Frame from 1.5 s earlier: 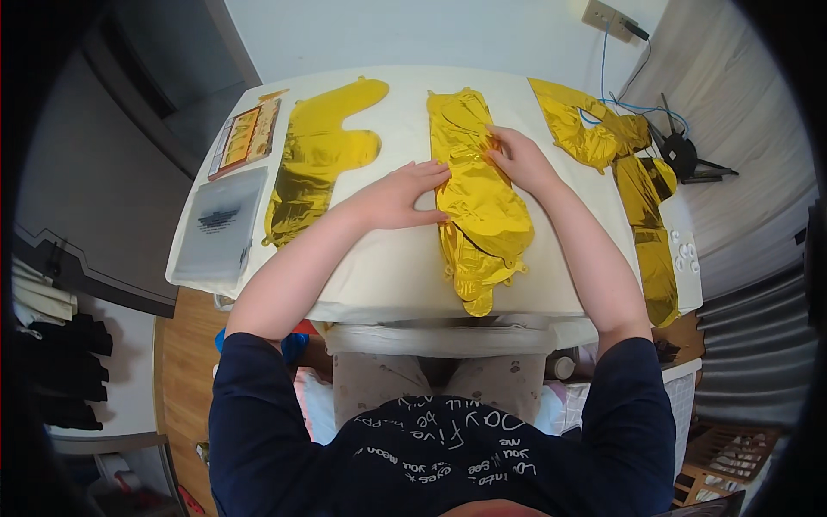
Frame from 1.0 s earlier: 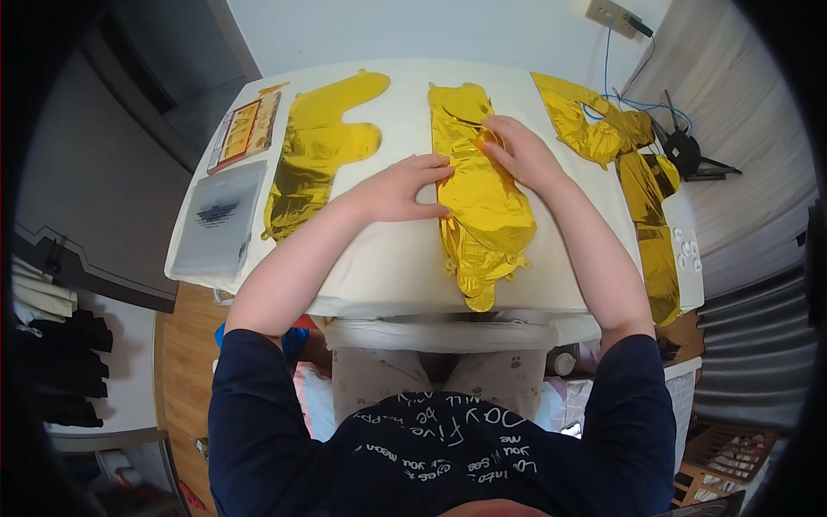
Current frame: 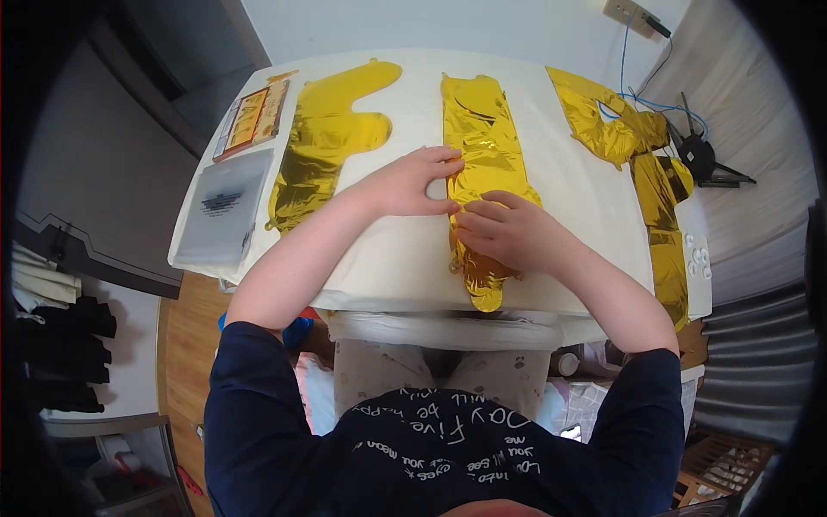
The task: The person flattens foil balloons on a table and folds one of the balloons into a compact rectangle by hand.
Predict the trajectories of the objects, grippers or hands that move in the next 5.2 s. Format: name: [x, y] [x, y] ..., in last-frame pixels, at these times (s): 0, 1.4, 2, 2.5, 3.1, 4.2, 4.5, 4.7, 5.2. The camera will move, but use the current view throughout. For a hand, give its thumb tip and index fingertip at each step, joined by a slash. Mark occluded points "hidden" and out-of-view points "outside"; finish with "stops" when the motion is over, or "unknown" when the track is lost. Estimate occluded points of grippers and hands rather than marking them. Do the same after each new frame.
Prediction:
left hand: [449, 207]/[461, 163] [454, 209]/[457, 163] [453, 204]/[460, 155] [451, 205]/[460, 159] [449, 213]/[454, 158] [448, 214]/[458, 149] [448, 170]/[450, 130] [441, 139]/[443, 116] [446, 86]/[435, 81]
right hand: [486, 241]/[467, 235] [485, 265]/[457, 271] [476, 212]/[470, 178] unknown

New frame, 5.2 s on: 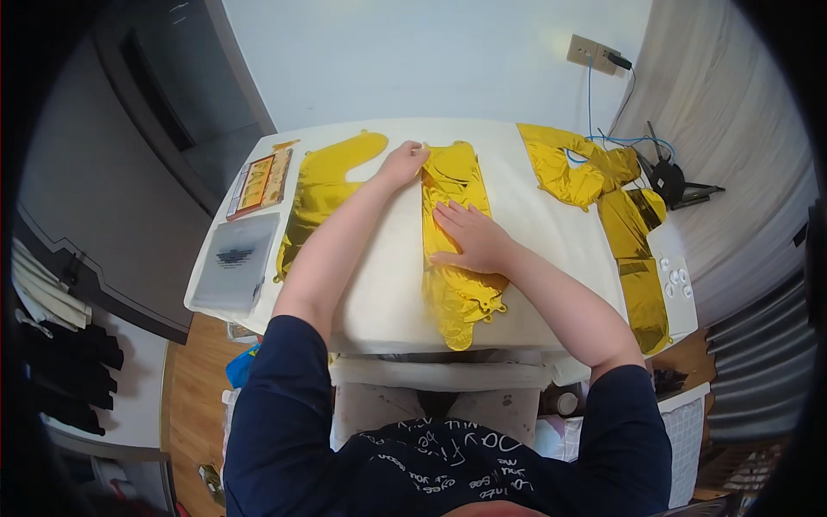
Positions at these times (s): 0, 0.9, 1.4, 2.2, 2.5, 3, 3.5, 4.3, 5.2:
left hand: [428, 153]/[419, 147] [435, 129]/[420, 123] [425, 207]/[424, 190] [423, 207]/[428, 173] [424, 210]/[426, 172] [429, 273]/[439, 213] [422, 278]/[437, 226] [432, 276]/[438, 227] [436, 277]/[442, 233]

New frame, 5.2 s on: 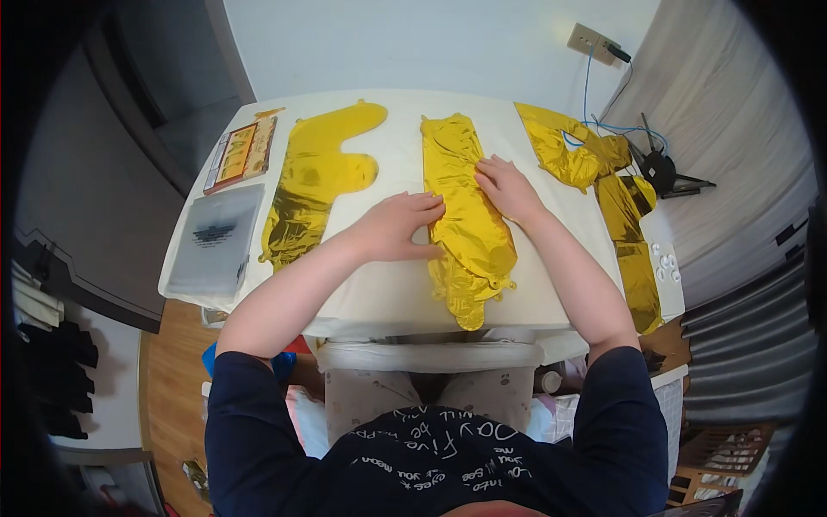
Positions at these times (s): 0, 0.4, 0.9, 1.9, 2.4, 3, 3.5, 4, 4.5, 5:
right hand: [479, 176]/[478, 165] [513, 208]/[501, 195] [509, 224]/[510, 215] [490, 249]/[489, 237] [496, 232]/[489, 224] [495, 251]/[489, 235] [479, 264]/[472, 225] [480, 277]/[473, 223] [481, 288]/[472, 219] [479, 290]/[472, 213]

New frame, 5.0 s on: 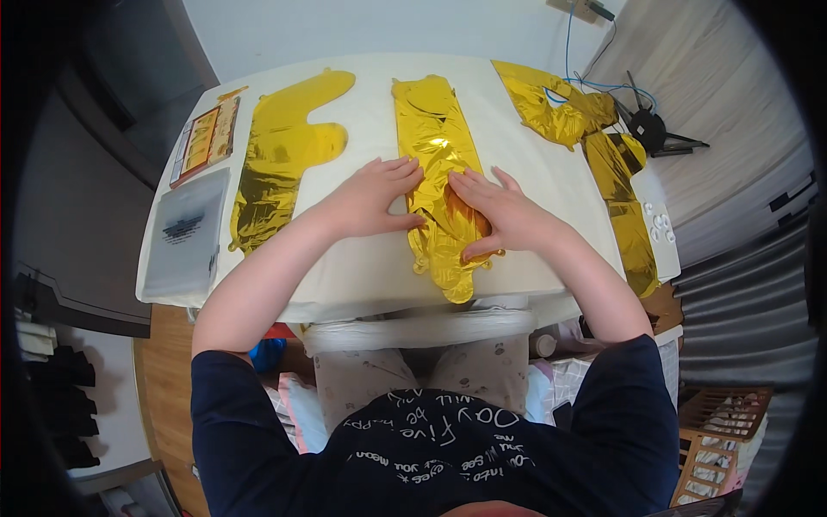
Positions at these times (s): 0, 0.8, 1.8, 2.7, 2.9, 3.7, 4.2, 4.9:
gold foil letter balloon: [443, 181] [447, 186] [468, 225] [471, 237] stops
left hand: [418, 223]/[421, 170] [420, 229]/[425, 175] [432, 278]/[441, 219] [426, 319]/[453, 244] [423, 298]/[461, 270] [424, 307]/[453, 289] [428, 302]/[455, 288] [428, 296]/[449, 286]

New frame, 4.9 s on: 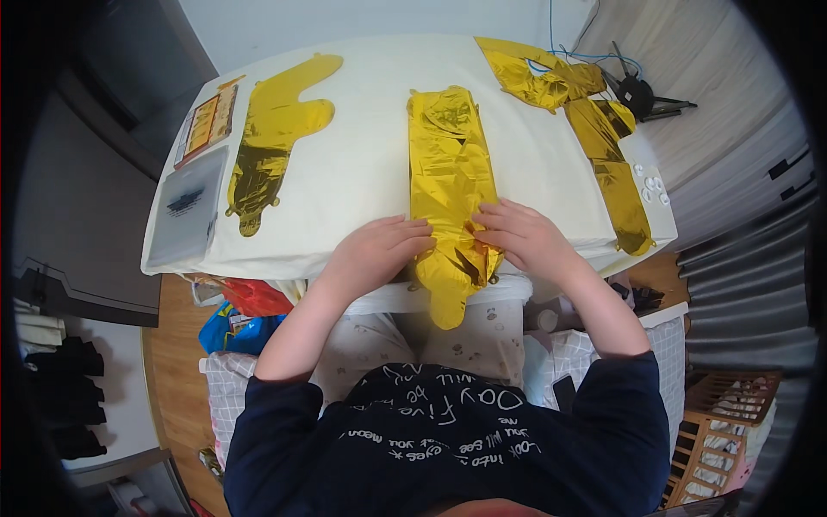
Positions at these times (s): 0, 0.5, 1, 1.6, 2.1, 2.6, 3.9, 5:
gold foil letter balloon: [451, 195] [453, 182] [454, 156] [448, 154] stops
left hand: [409, 251]/[429, 239] [409, 209]/[422, 189] [427, 160]/[418, 165] [425, 216]/[405, 165] [411, 213]/[408, 172] [438, 267]/[446, 211] unknown
right hand: [500, 244]/[480, 232] [502, 218]/[495, 214] [485, 189]/[492, 205] [481, 189]/[480, 180] [478, 190]/[483, 181] [479, 193]/[484, 175] [506, 219]/[510, 197] [482, 210]/[480, 175]

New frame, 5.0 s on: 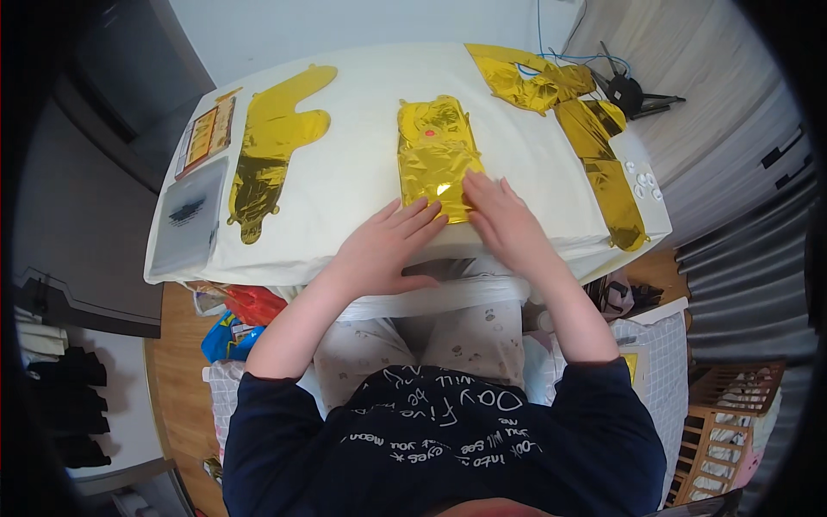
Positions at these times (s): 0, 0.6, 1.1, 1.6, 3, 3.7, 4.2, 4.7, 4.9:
gold foil letter balloon: [438, 160] [437, 160] [435, 160] [435, 160] [435, 171] [437, 216] stops
left hand: [432, 280]/[441, 215] [417, 274]/[420, 219] [392, 232]/[401, 204] [391, 232]/[398, 207] [406, 266]/[420, 223] [400, 286]/[413, 280] [391, 259]/[396, 208] [392, 257]/[394, 223] [388, 258]/[394, 224]
right hand: [475, 212]/[472, 179] [459, 228]/[460, 181] [457, 227]/[459, 178] [455, 229]/[452, 182] [484, 246]/[480, 213] [489, 256]/[473, 242] [488, 256]/[476, 248] [497, 250]/[473, 245] [494, 252]/[470, 240]

